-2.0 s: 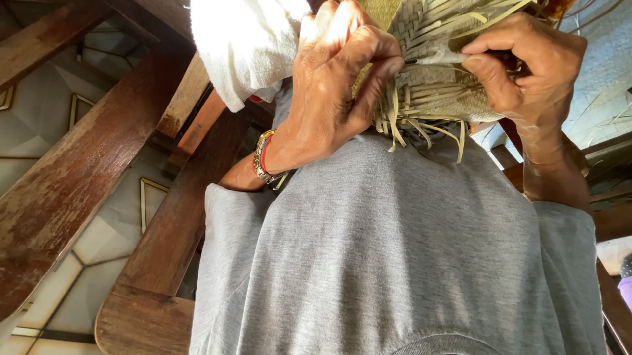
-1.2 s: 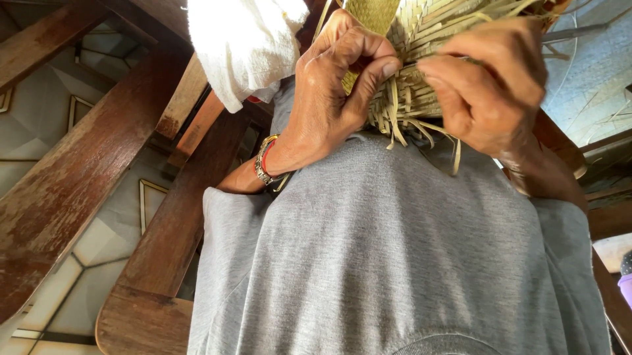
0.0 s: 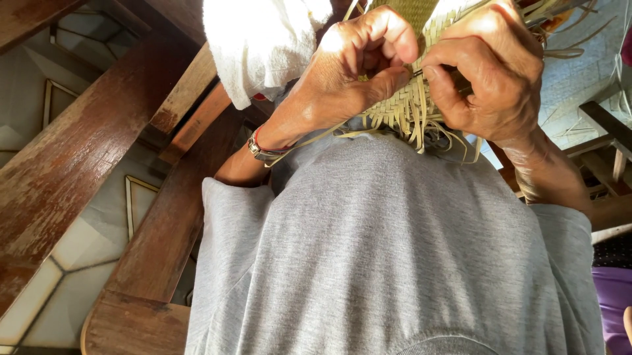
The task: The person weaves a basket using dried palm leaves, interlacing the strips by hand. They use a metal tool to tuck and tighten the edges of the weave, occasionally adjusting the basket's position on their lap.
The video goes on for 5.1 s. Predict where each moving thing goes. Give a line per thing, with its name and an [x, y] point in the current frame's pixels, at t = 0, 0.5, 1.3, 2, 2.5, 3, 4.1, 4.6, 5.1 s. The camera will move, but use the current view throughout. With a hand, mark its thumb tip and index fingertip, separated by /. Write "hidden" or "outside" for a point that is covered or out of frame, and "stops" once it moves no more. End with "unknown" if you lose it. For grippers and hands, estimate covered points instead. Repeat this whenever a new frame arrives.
woven palm leaf basket: [423, 44] [427, 45] [429, 39] [431, 33] [432, 40] [432, 41] [440, 42] [443, 39] [431, 24]
thin metal weaving tool: [528, 22] [536, 20] [550, 19] hidden hidden hidden hidden hidden hidden
left hand: [413, 69]/[407, 60] [414, 75]/[411, 66] [413, 68]/[410, 58] [421, 63]/[414, 51] [425, 65]/[416, 52] [423, 66]/[413, 50] [429, 65]/[417, 52] [429, 64]/[421, 52] [409, 46]/outside
right hand: [433, 51]/[432, 58] [437, 59]/[435, 60] [438, 49]/[433, 60] [448, 33]/[442, 60] [432, 48]/[437, 63] [427, 54]/[427, 55] [443, 74]/[437, 61] [445, 68]/[435, 59] [418, 64]/[417, 57]

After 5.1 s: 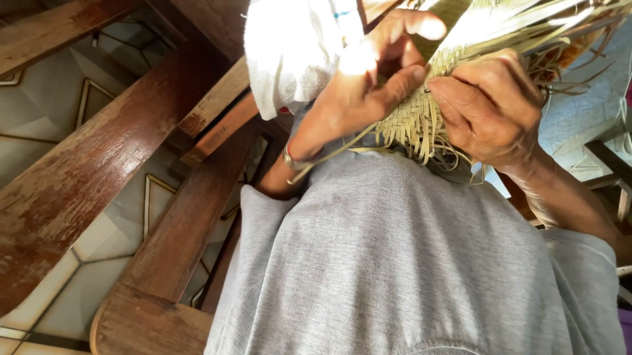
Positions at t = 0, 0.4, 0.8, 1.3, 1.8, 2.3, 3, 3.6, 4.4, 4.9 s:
woven palm leaf basket: [449, 51] [454, 49] [450, 60] [452, 61] [459, 75] [456, 74] [450, 78] [446, 80] [448, 79] [454, 76]
thin metal weaving tool: hidden hidden hidden hidden [474, 83] [466, 75] [483, 99] [571, 99] [572, 104] [576, 114]
left hand: [427, 70]/[437, 26] [426, 93]/[439, 65] [432, 81]/[433, 71] [434, 77]/[437, 75] [439, 86]/[427, 89] [444, 82]/[417, 84] [438, 87]/[409, 79] [433, 97]/[419, 95] [431, 98]/[399, 97] [435, 96]/[400, 100]
right hand: [435, 85]/[434, 79] [443, 71]/[437, 72] [452, 76]/[434, 80] [448, 81]/[437, 87] [472, 79]/[476, 81] [473, 61]/[479, 66] [463, 87]/[474, 94] [451, 83]/[440, 100] [481, 89]/[428, 99] [452, 94]/[433, 100]

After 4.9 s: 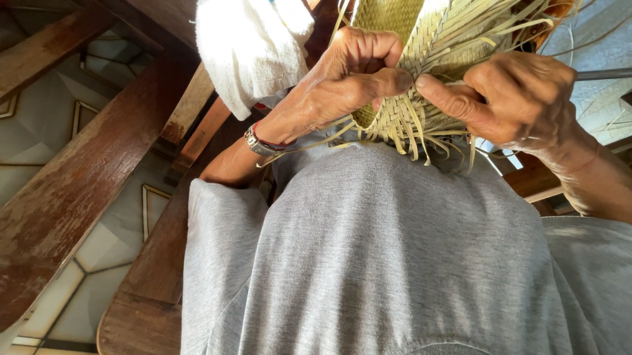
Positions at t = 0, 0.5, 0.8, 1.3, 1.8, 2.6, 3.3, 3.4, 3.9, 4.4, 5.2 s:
woven palm leaf basket: [436, 51] [445, 61] [437, 59] [436, 65] [440, 65] [463, 59] [462, 54] [462, 54] [461, 62] [464, 64] [466, 68]
thin metal weaving tool: [585, 76] [527, 93] [497, 102] [503, 113] [508, 114] [498, 123] [490, 108] [493, 109] [499, 122] [499, 127] [493, 132]
left hand: [415, 77]/[377, 86] [414, 81]/[379, 88] [407, 93]/[383, 89] [409, 97]/[393, 98] [425, 106]/[430, 110] [450, 94]/[413, 96] [453, 84]/[409, 87] [451, 85]/[409, 88] [442, 99]/[429, 100] [445, 95]/[419, 92] [456, 93]/[426, 96]
right hand: [442, 70]/[419, 80] [580, 129]/[597, 125] [445, 88]/[444, 83] [455, 89]/[447, 92] [458, 95]/[455, 94] [470, 92]/[466, 107] [468, 94]/[466, 101] [465, 95]/[468, 104] [463, 96]/[463, 106] [464, 98]/[463, 107] [474, 109]/[468, 114]

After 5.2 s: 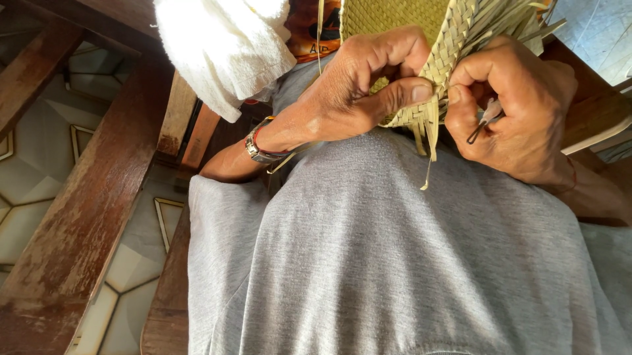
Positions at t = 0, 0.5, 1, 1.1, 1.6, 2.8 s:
woven palm leaf basket: [449, 41] [451, 37] [453, 38] [453, 39] [450, 39] [503, 111]
thin metal weaving tool: [494, 108] [514, 112] [504, 110] [504, 110] [487, 109] hidden
left hand: [433, 84]/[399, 89] [435, 81]/[396, 85] [437, 78]/[404, 83] [437, 79]/[405, 83] [432, 82]/[394, 83] [454, 187]/[449, 193]
right hand: [469, 83]/[461, 91] [460, 73]/[460, 88] [460, 74]/[460, 88] [467, 79]/[461, 92] [471, 77]/[461, 87] unknown

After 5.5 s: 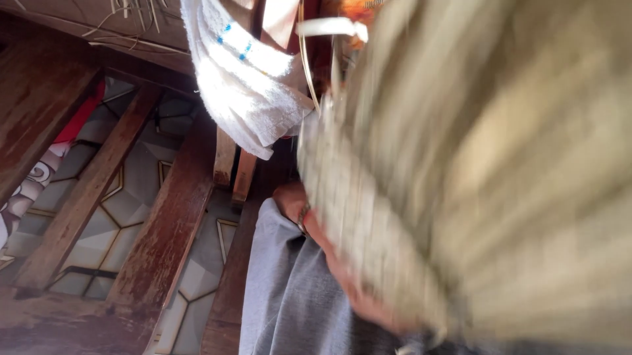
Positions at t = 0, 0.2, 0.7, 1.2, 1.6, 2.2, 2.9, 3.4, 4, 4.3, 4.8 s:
woven palm leaf basket: [474, 182] [450, 73] [445, 65] [432, 62] [429, 62] [414, 55] [396, 35] [391, 42] [360, 41] [347, 38] [340, 32]
thin metal weaving tool: hidden hidden [528, 140] [564, 94] [557, 92] [434, 102] [515, 33] [510, 18] [472, 64] [456, 46] [460, 9]
left hand: [443, 195]/[453, 178] [431, 137]/[420, 153] [405, 121]/[404, 134] [392, 116]/[379, 136] [391, 116]/[382, 131] [396, 123]/[366, 130] [358, 68]/[336, 90] [353, 55]/[330, 93] [336, 99]/[317, 111] [330, 89]/[304, 105] [325, 90]/[319, 106]

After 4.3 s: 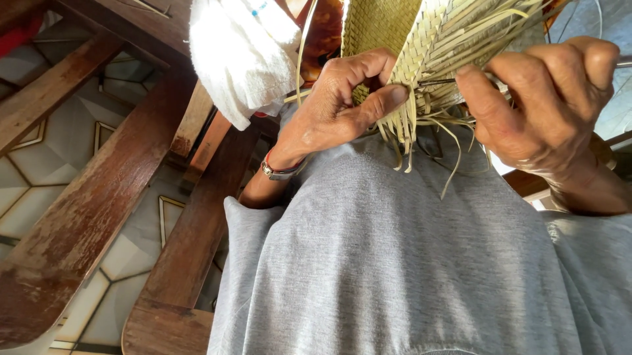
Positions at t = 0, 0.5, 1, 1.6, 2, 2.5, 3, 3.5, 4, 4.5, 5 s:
woven palm leaf basket: [434, 51] [426, 45] [427, 38] [424, 44] [429, 48] [437, 53] [447, 42] [452, 40] [463, 40] [466, 39] [464, 47]
thin metal weaving tool: [499, 81] [516, 53] [543, 35] [543, 34] [549, 42] [557, 59] [564, 57] [560, 61] [555, 76] [559, 83] [560, 87]
left hand: [404, 90]/[370, 100] [398, 90]/[376, 105] [414, 88]/[385, 41] [381, 23]/[386, 24] [382, 72]/[394, 61] [394, 92]/[397, 81] [394, 101]/[392, 97] [393, 103]/[389, 106] [407, 107]/[401, 112] [407, 109]/[403, 111] [411, 121]/[409, 117]
right hand: [536, 80]/[472, 80] [479, 58]/[432, 71] [459, 51]/[431, 65] [445, 52]/[418, 69] [431, 58]/[428, 68] [436, 74]/[442, 73] [445, 70]/[450, 69] [449, 70]/[456, 73] [453, 83]/[450, 83] [449, 91]/[441, 92] [453, 99]/[446, 96]

